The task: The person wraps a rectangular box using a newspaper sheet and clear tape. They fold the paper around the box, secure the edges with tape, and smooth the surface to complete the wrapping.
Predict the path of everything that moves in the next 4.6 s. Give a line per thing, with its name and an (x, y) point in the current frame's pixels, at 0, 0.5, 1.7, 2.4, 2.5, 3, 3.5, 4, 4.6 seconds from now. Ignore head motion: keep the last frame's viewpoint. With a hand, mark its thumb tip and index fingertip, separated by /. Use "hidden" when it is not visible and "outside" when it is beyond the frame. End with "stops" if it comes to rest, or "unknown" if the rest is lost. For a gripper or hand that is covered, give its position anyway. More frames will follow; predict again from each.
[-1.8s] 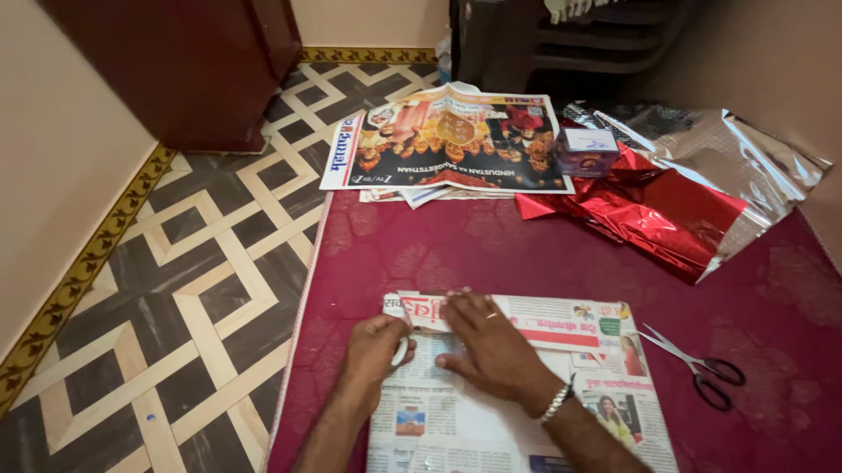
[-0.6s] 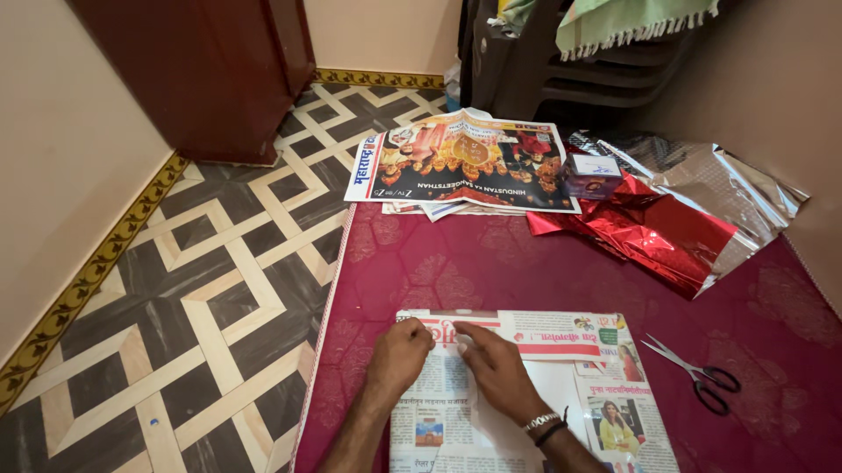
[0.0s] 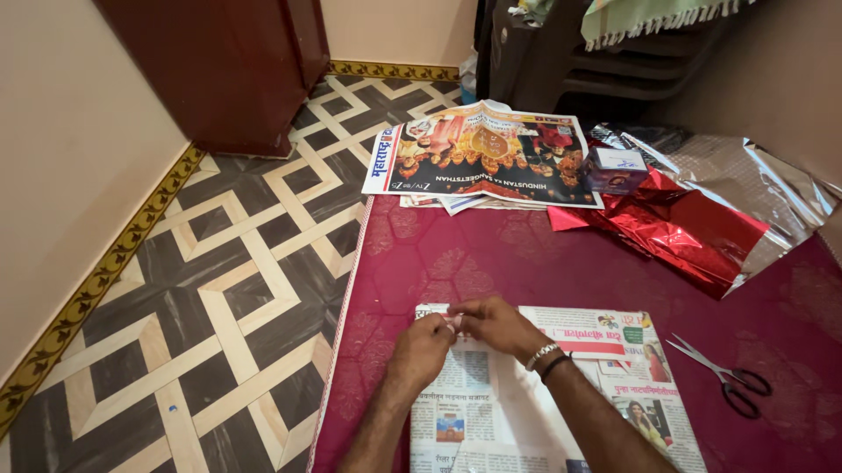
roll of clear tape: (449, 330) (446, 334) (443, 356) (450, 361) (452, 362) (479, 366) (496, 348) stops
left hand: (449, 325)/(450, 334) (458, 334)/(451, 346) (474, 354)/(451, 347) (470, 355)/(456, 371) (471, 356)/(461, 376) (473, 355)/(465, 372) (488, 388)/(458, 391) (514, 420)/(518, 401) (497, 373)/(463, 328)
right hand: (456, 321)/(447, 319) (457, 323)/(457, 327) (456, 329)/(455, 327) (454, 332)/(457, 316) (452, 332)/(455, 322) (455, 335)/(456, 325) (453, 331)/(454, 322) (455, 309)/(456, 304) (462, 298)/(462, 291)

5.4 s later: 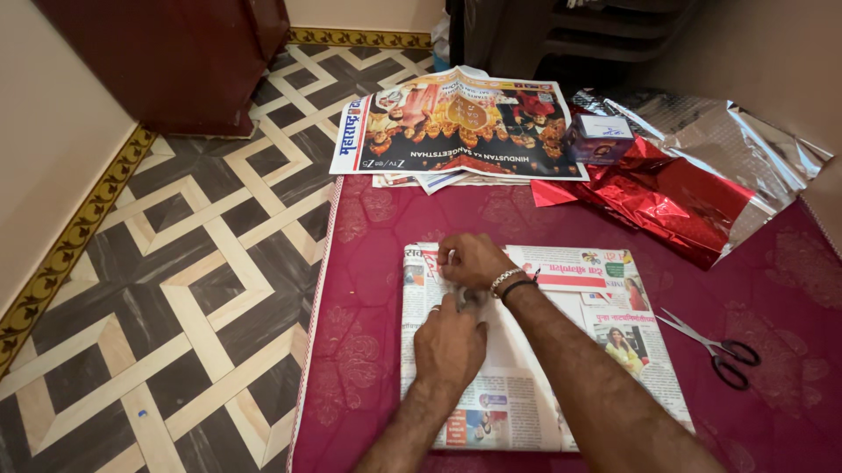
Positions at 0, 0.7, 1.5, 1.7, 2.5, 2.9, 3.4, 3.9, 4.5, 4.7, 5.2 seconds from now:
roll of clear tape: (470, 298) (461, 305) (444, 303) (445, 310) (461, 324) (456, 321) (463, 335) (454, 334) (450, 334) (457, 339) (450, 301)
black-handled scissors: (708, 344) (708, 344) (708, 344) (708, 344) (708, 344) (697, 338) (720, 301) (502, 321) (473, 304) (474, 307) (549, 322)
left hand: (483, 327)/(473, 298) (471, 319)/(453, 319) (459, 290)/(443, 326) (449, 291)/(454, 322) (456, 301)/(459, 316) (450, 302)/(455, 310) (459, 311)/(464, 315) (446, 312)/(453, 316) (449, 312)/(456, 315) (454, 320)/(460, 325) (450, 294)/(451, 293)
right hand: (446, 269)/(446, 261) (446, 269)/(446, 262) (444, 282)/(448, 266) (444, 283)/(446, 265) (479, 277)/(471, 262) (704, 351)/(693, 335) (717, 327)/(722, 310) (505, 344)/(495, 315) (482, 328)/(474, 304) (484, 326)/(472, 305) (556, 333)/(561, 304)

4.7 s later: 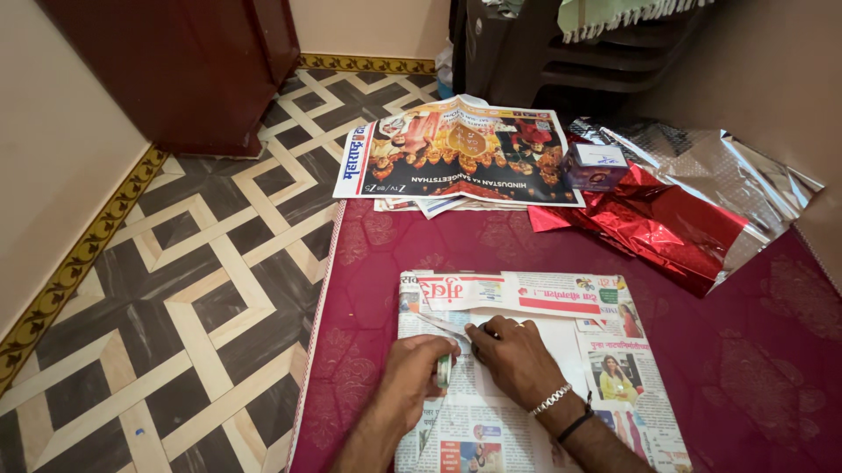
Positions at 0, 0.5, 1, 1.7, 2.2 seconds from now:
roll of clear tape: (443, 368) (428, 330) (461, 328) (466, 328) (490, 342)
black-handled scissors: (464, 335) (538, 351) (724, 361) stops
left hand: (450, 346)/(455, 351) (446, 320)/(447, 319) (477, 331)/(468, 310) (481, 335)/(479, 308) (502, 349)/(501, 325)
right hand: (479, 353)/(468, 331) (551, 361)/(556, 332) (720, 383)/(737, 385) (479, 374)/(487, 320) (517, 356)/(508, 331)

